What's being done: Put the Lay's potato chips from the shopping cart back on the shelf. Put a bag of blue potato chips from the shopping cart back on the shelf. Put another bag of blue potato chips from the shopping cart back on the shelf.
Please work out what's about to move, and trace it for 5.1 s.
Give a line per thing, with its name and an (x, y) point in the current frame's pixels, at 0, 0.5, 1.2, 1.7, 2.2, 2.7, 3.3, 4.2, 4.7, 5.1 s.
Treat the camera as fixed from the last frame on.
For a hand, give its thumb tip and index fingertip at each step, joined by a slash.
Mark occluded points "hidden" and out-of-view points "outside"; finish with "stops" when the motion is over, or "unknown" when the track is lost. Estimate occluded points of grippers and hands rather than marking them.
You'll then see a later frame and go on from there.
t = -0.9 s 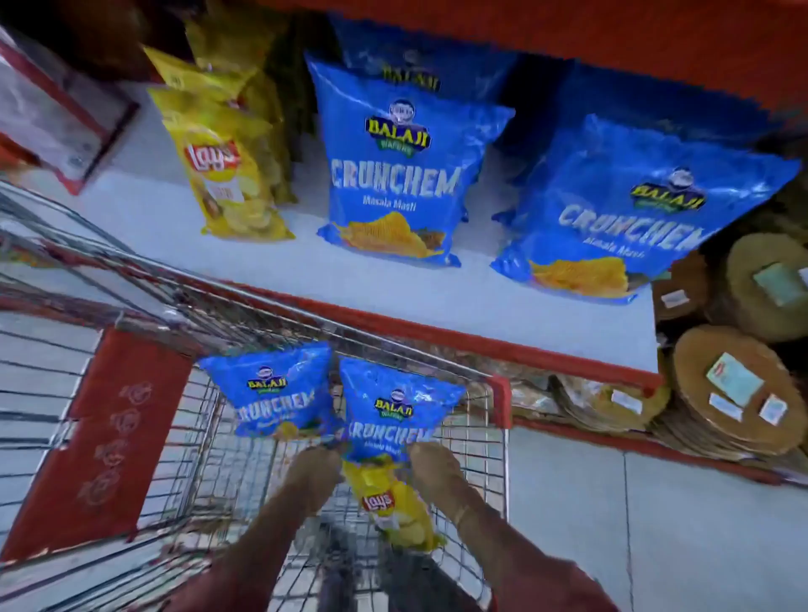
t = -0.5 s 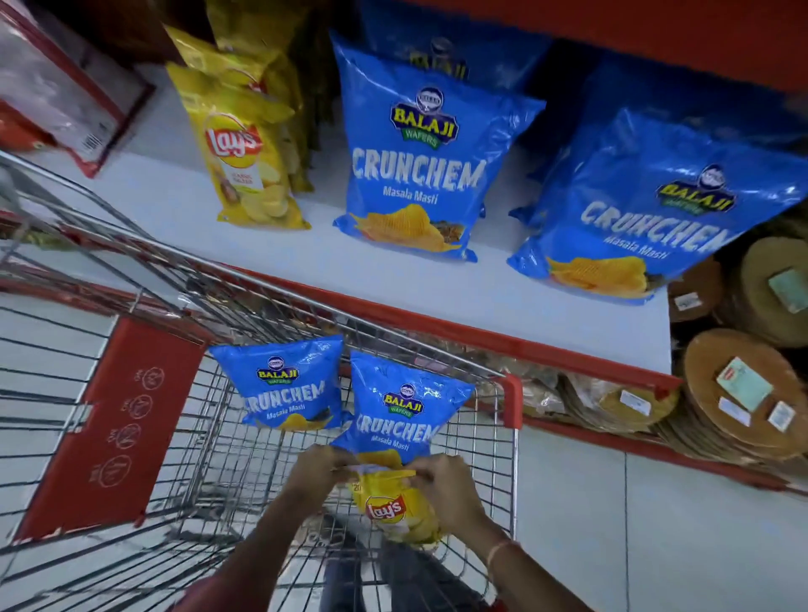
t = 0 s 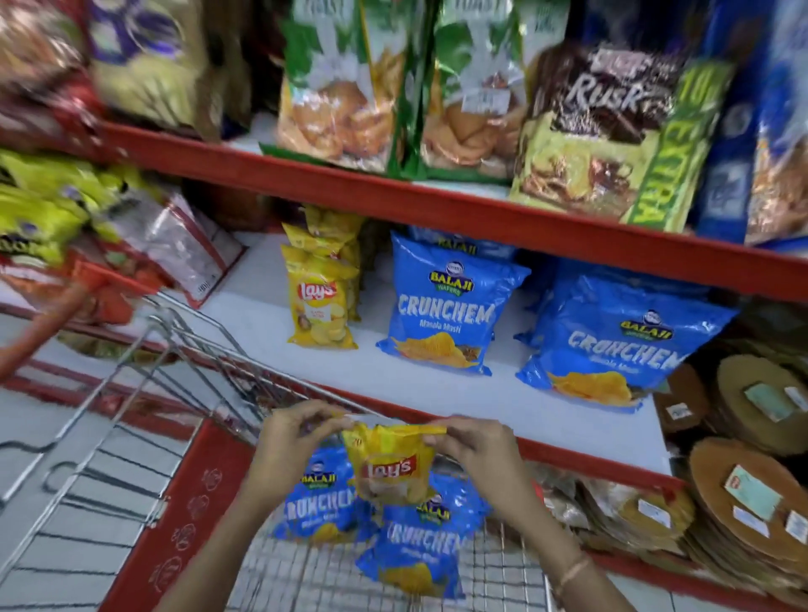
yellow Lay's chips bag: (391, 463) (348, 346) (346, 330) stops
blue Balaji Crunchem chips bag: (321, 497) (321, 497) (319, 485) (320, 506) (383, 404) (468, 372) (467, 362) stops
blue Balaji Crunchem chips bag: (427, 533) (427, 533) (427, 533) (427, 533) (427, 533) (427, 533) (427, 533) (437, 508) (588, 447) (653, 417)
left hand: (350, 432)/(352, 429) (317, 304)/(312, 308) (285, 463)/(287, 427) (262, 488)/(279, 480) (312, 341)/(325, 338) (424, 307)/(425, 300) (386, 505)/(398, 460) (366, 499)/(389, 482) (537, 384)/(529, 373) (603, 350)/(598, 360)
right hand: (427, 440)/(422, 439) (378, 320)/(374, 318) (365, 473)/(351, 449) (389, 474)/(378, 481) (462, 356)/(456, 349) (543, 330)/(540, 323) (496, 499)/(488, 486) (520, 556)/(507, 519) (722, 414)/(716, 401) (795, 394)/(786, 388)

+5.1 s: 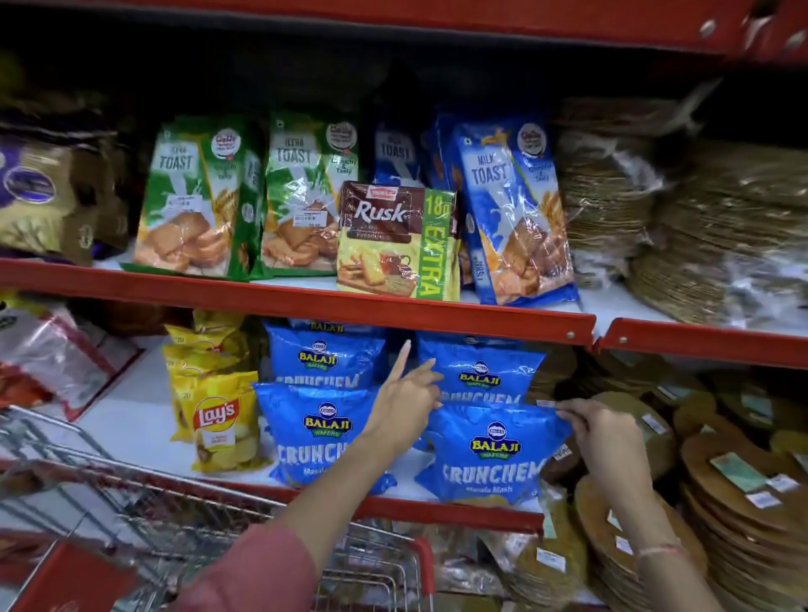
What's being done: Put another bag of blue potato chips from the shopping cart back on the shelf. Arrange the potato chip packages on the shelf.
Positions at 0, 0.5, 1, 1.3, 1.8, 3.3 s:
yellow Lay's chips bag: (221, 420) (221, 420) (215, 419) (171, 417) (171, 426) (171, 426)
left hand: (432, 401)/(431, 410) (312, 380)/(312, 346) (153, 425)/(166, 388) (115, 392)/(134, 377) (225, 375)/(239, 332) (426, 391)/(435, 379)
right hand: (567, 414)/(560, 410) (361, 378)/(373, 370) (242, 359)/(240, 359) (218, 370)/(213, 365) (265, 389)/(298, 334) (535, 418)/(542, 415)

